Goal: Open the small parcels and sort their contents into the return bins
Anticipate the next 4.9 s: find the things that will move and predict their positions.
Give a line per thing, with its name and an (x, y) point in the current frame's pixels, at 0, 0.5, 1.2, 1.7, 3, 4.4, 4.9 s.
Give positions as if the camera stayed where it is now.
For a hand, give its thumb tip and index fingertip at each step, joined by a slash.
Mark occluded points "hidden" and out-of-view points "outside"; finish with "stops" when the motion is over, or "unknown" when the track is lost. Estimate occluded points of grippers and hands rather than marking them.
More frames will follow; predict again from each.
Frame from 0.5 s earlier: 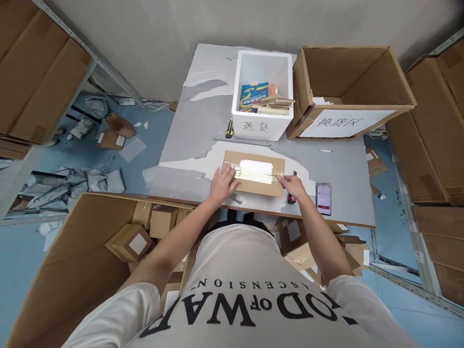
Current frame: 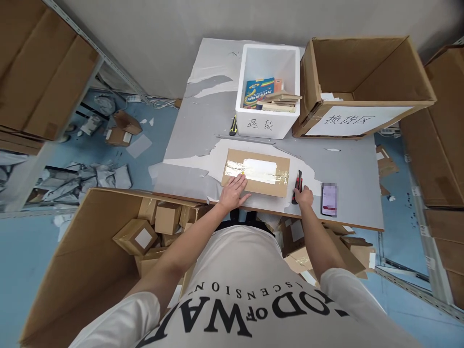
red and black utility knife: (297, 187) (306, 163) (235, 171) (245, 172) (317, 183) (292, 195) (292, 183)
right hand: (296, 189)/(302, 187) (301, 172)/(304, 165) (256, 172)/(239, 166) (266, 172)/(247, 167) (330, 194)/(317, 179) (298, 188)/(309, 180) (250, 174)/(251, 158)

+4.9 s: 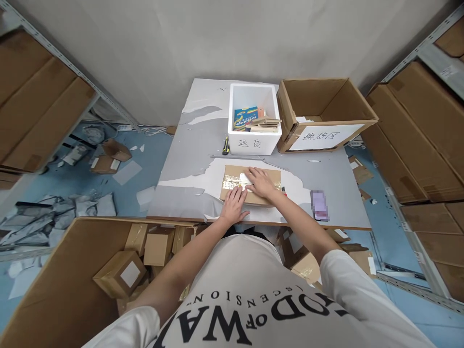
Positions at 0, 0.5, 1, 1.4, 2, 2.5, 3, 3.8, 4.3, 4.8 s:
red and black utility knife: (284, 193) (284, 193) (284, 193) (284, 193) (285, 197) (285, 200) (293, 201) (294, 201) (303, 211) (286, 210)
left hand: (249, 212)/(247, 191) (250, 213)/(246, 191) (251, 214)/(246, 191) (250, 215)/(246, 190) (250, 210)/(246, 191) (248, 205)/(242, 180) (246, 204)/(240, 178) (247, 204)/(240, 178) (247, 204)/(241, 178) (228, 167)/(228, 163)
right hand: (246, 186)/(245, 173) (240, 181)/(235, 172) (233, 178)/(226, 172) (230, 179)/(227, 176) (265, 182)/(264, 172) (284, 210)/(289, 200) (295, 206)/(296, 195) (299, 208)/(296, 197) (304, 219)/(306, 206) (287, 210)/(286, 208)

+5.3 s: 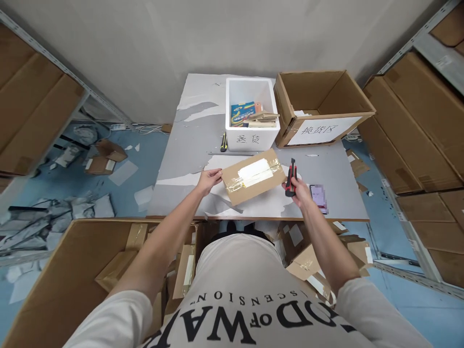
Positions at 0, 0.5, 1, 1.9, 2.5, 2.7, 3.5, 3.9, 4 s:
red and black utility knife: (291, 178) (273, 151) (273, 152) (278, 209) (291, 177) (287, 169) (293, 188) (291, 195) (291, 195)
left hand: (225, 173)/(223, 171) (232, 201)/(230, 200) (236, 200)/(232, 201) (242, 152)/(245, 151) (225, 166)/(225, 164) (222, 182)/(220, 178) (230, 188)/(228, 173) (252, 198)/(243, 173) (251, 197)/(242, 173)
right hand: (291, 178)/(289, 177) (271, 152)/(271, 151) (270, 153)/(272, 153) (279, 211)/(277, 207) (289, 180)/(289, 178) (285, 170)/(285, 168) (292, 191)/(290, 186) stops

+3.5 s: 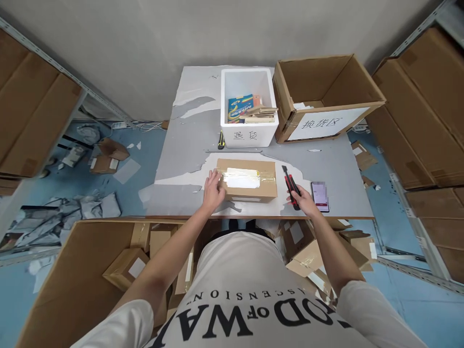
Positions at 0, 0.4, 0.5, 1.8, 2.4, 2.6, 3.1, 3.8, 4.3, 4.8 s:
red and black utility knife: (291, 188) (289, 195) (289, 196) (294, 208) (290, 195) (286, 195) (284, 199) stops
left hand: (226, 189)/(224, 173) (248, 198)/(239, 172) (248, 198)/(238, 172) (249, 203)/(237, 175) (239, 195)/(241, 188) (242, 201)/(241, 189) (244, 209)/(241, 192) stops
right hand: (291, 191)/(289, 185) (289, 194)/(289, 183) (289, 194)/(289, 183) (298, 213)/(294, 201) (291, 205)/(290, 192) (287, 206)/(286, 192) (278, 183)/(283, 168) (263, 177)/(257, 170) (261, 151)/(264, 148) (265, 158)/(261, 147)

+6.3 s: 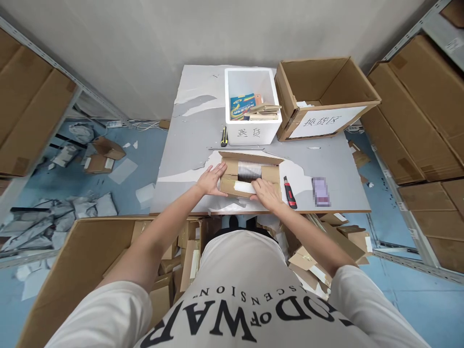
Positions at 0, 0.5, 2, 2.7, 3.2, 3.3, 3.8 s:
left hand: (228, 197)/(228, 167) (255, 184)/(264, 175) (249, 189)/(257, 175) (244, 194)/(235, 183) (236, 204)/(219, 173) stops
right hand: (250, 195)/(252, 186) (255, 191)/(260, 179) (262, 213)/(257, 207) (253, 191)/(259, 184) (267, 202)/(284, 174) (267, 202)/(284, 175) (254, 175)/(247, 162)

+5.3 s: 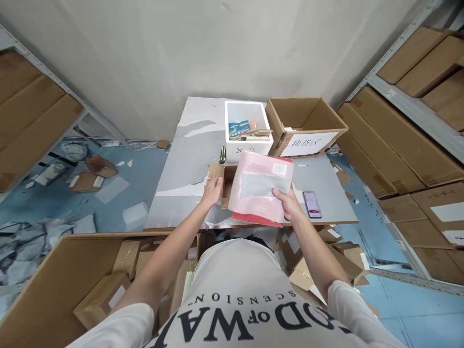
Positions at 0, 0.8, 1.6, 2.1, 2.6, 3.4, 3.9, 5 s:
small taped cardboard parcel: (232, 185) (256, 178) stops
red book: (261, 190) (255, 199) (252, 189) (263, 175) (285, 165) (270, 171) (270, 179) (260, 176)
white foam wrapping sheet: (260, 188) (266, 195) (260, 191) (256, 180) (179, 167) (202, 191) stops
left hand: (223, 179)/(221, 176) (246, 203)/(243, 191) (242, 187)/(239, 181) (228, 172)/(226, 176) (163, 179)/(163, 177) (246, 199)/(240, 190) (247, 202)/(246, 199) (226, 155)/(232, 156)
right hand: (273, 190)/(272, 184) (277, 169)/(272, 164) (267, 200)/(263, 188) (284, 170)/(279, 171) (303, 167)/(298, 167) (291, 172)/(282, 172) (306, 151)/(300, 142) (302, 183)/(292, 178)

